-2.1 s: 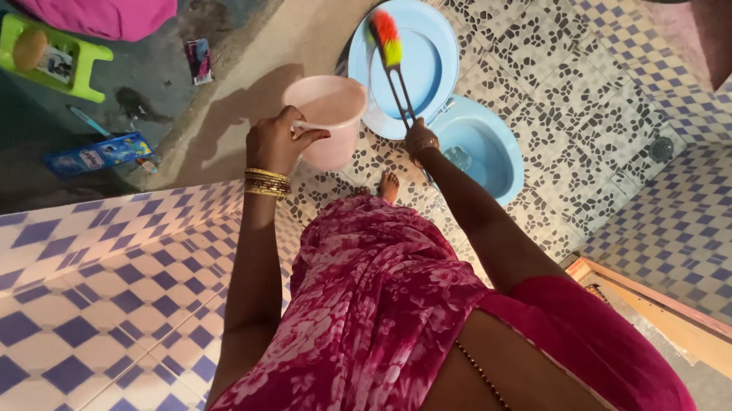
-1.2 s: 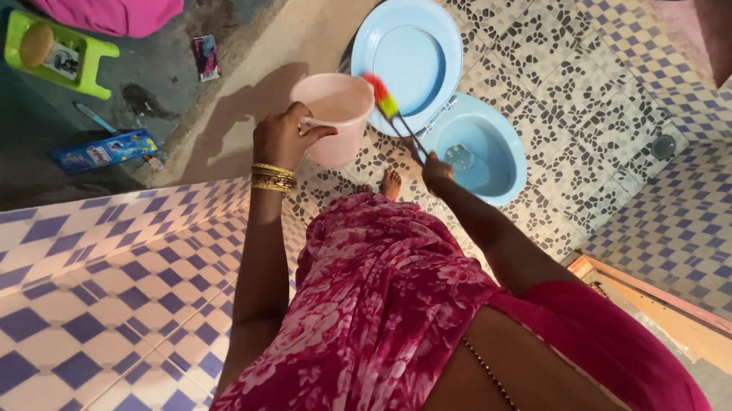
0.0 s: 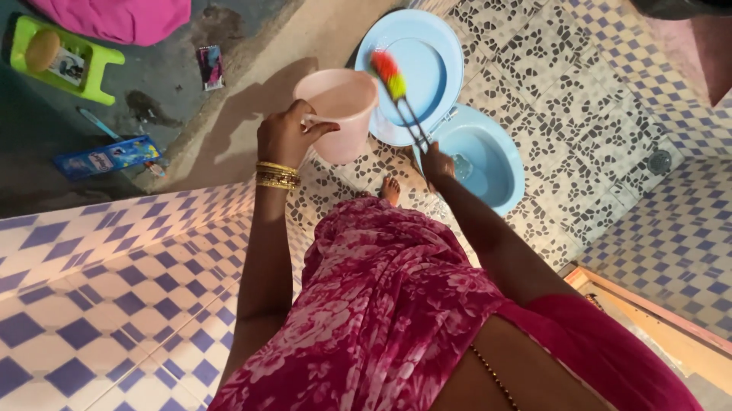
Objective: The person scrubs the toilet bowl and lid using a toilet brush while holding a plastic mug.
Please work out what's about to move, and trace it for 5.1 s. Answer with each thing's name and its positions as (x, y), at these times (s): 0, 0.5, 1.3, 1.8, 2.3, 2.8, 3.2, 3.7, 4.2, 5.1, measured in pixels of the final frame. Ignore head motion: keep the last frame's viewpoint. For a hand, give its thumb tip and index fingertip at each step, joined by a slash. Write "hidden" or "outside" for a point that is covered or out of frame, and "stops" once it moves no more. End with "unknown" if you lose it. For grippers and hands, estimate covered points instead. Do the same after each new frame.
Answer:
toilet brush with red and yellow bristles: (407, 114) (406, 143) (406, 132) (430, 170) (433, 182) (405, 124) (412, 158) (407, 146) (410, 110) (405, 137)
right hand: (421, 149)/(435, 145) (430, 172)/(435, 169) (428, 165)/(434, 158) (428, 197)/(433, 194) (433, 202)/(448, 214) (403, 143)/(416, 157) (434, 195)/(438, 193) (416, 174)/(423, 182) (417, 152)/(423, 152) (426, 168)/(433, 165)

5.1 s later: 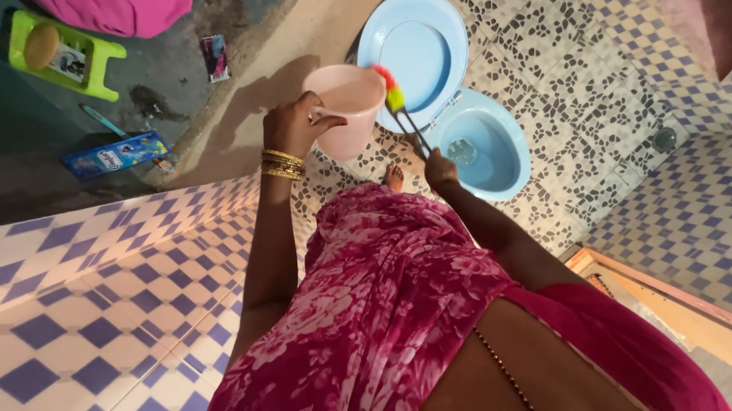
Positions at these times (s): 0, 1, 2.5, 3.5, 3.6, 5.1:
pink plastic mug: (344, 110) (333, 105) (354, 112) (371, 95) (380, 79) (351, 79)
toilet brush with red and yellow bristles: (408, 127) (424, 134) (464, 100) (406, 90) (415, 87) (437, 82)
left hand: (345, 124)/(317, 110) (335, 116)/(307, 103) (347, 120)/(323, 106) (365, 86)/(340, 78) (374, 60)/(349, 56) (351, 102)/(326, 87)
right hand: (431, 158)/(438, 155) (440, 158)/(454, 155) (454, 128)/(454, 121) (412, 141)/(418, 135) (419, 135)/(430, 125) (422, 131)/(426, 124)

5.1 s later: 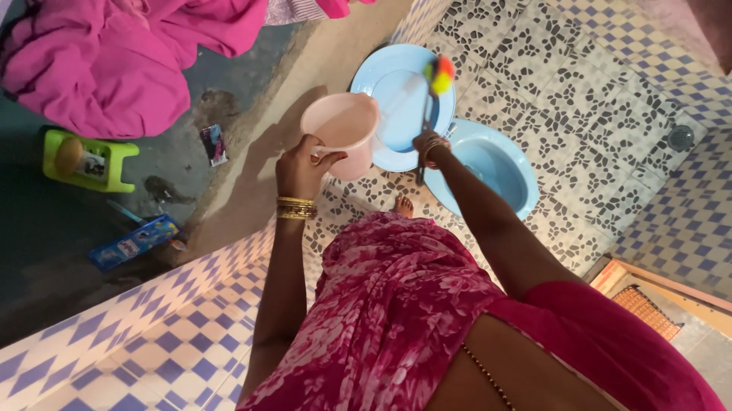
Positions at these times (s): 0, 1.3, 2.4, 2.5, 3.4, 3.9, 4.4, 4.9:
pink plastic mug: (342, 134) (351, 148) (376, 162) (378, 165) (393, 174) (395, 173) stops
toilet brush with red and yellow bristles: (430, 112) (446, 158) (449, 172) (453, 154) (449, 178) (440, 175) (433, 175) (444, 171)
left hand: (345, 154)/(320, 144) (352, 167)/(326, 154) (376, 182)/(352, 168) (379, 184)/(355, 169) (393, 190)/(371, 175) (395, 189)/(372, 175) (395, 186)/(374, 171) (398, 186)/(378, 170)
right hand: (425, 160)/(427, 153) (430, 193)/(437, 188) (442, 195)/(445, 198) (440, 183)/(441, 184) (432, 209)/(440, 210) (435, 207)/(441, 205) (435, 210)/(437, 206) (441, 177)/(440, 184)

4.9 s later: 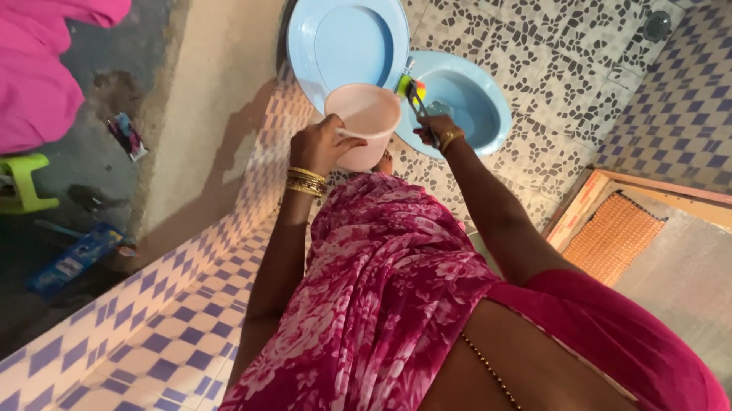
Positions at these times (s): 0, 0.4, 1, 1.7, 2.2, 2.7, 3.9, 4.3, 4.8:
pink plastic mug: (363, 124) (378, 129) (381, 122) (394, 111) (394, 107) (393, 109) (394, 111) (393, 115) (385, 112)
toilet brush with red and yellow bristles: (420, 110) (426, 106) (435, 101) (425, 98) (435, 98) (444, 102) (480, 130) (468, 117) (440, 102)
left hand: (365, 142)/(339, 127) (381, 142)/(355, 127) (385, 134)/(361, 117) (396, 125)/(375, 107) (397, 123)/(374, 105) (394, 123)/(371, 106) (394, 128)/(372, 110) (391, 133)/(370, 114) (386, 130)/(361, 112)
right hand: (417, 117)/(417, 125) (418, 132)/(427, 133) (426, 130)/(434, 129) (436, 125)/(440, 122) (434, 131)/(438, 127) (440, 134)/(444, 129) (455, 151)/(460, 144) (454, 150)/(459, 148) (432, 136)/(437, 133)

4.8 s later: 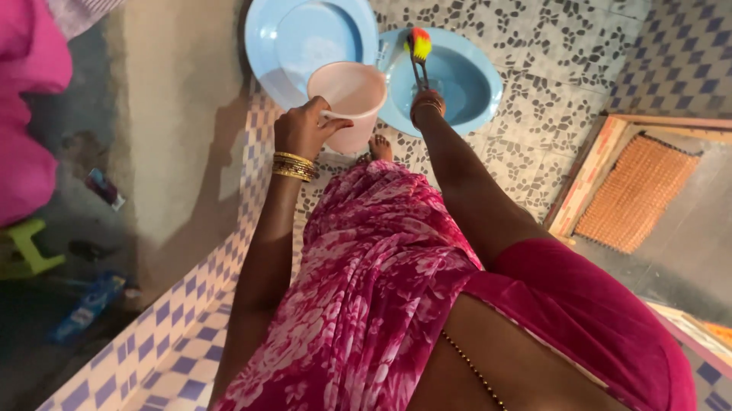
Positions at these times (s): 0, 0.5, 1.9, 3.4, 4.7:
pink plastic mug: (348, 104) (349, 117) (355, 137) (357, 139) (360, 125)
toilet brush with red and yellow bristles: (421, 72) (409, 105) (418, 165) (396, 148) (404, 125)
left hand: (352, 123)/(324, 110) (353, 134)/(326, 122) (360, 149)/(335, 136) (359, 150)/(338, 136) (363, 146)/(342, 133)
right hand: (419, 111)/(425, 105) (418, 147)/(420, 137) (426, 184)/(428, 179) (407, 168)/(415, 165) (419, 147)/(420, 143)

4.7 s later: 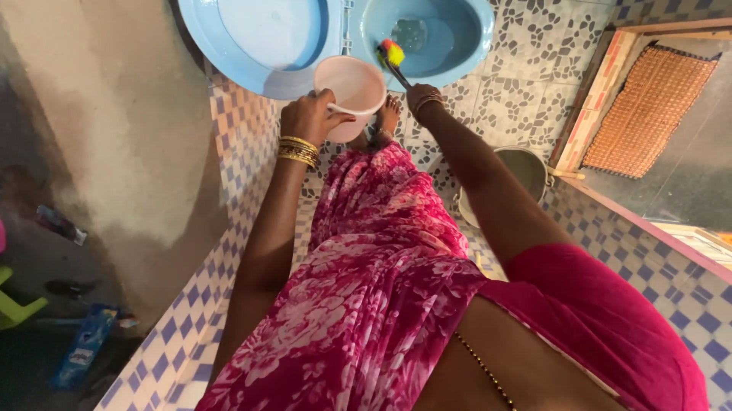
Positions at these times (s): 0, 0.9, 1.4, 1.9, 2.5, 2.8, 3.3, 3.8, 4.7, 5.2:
pink plastic mug: (349, 96) (371, 111) (366, 125) (377, 119) (375, 119) (372, 118) (375, 122) (371, 114) stops
toilet brush with red and yellow bristles: (401, 76) (413, 76) (469, 64) (480, 53) (474, 52) (405, 86) (406, 52) (422, 78) (468, 9) (409, 65)
left hand: (355, 119)/(331, 106) (377, 130)/(356, 117) (366, 152)/(348, 137) (375, 149)/(356, 131) (377, 149)/(356, 130) (377, 146)/(354, 129) (376, 150)/(355, 130) (376, 143)/(354, 123) stops
right hand: (420, 101)/(421, 95) (427, 95)/(433, 89) (462, 99)/(463, 92) (473, 94)/(477, 83) (471, 90)/(474, 81) (415, 122)/(415, 117) (412, 82)/(418, 85) (428, 97)/(433, 91) outside (418, 88)/(430, 92)

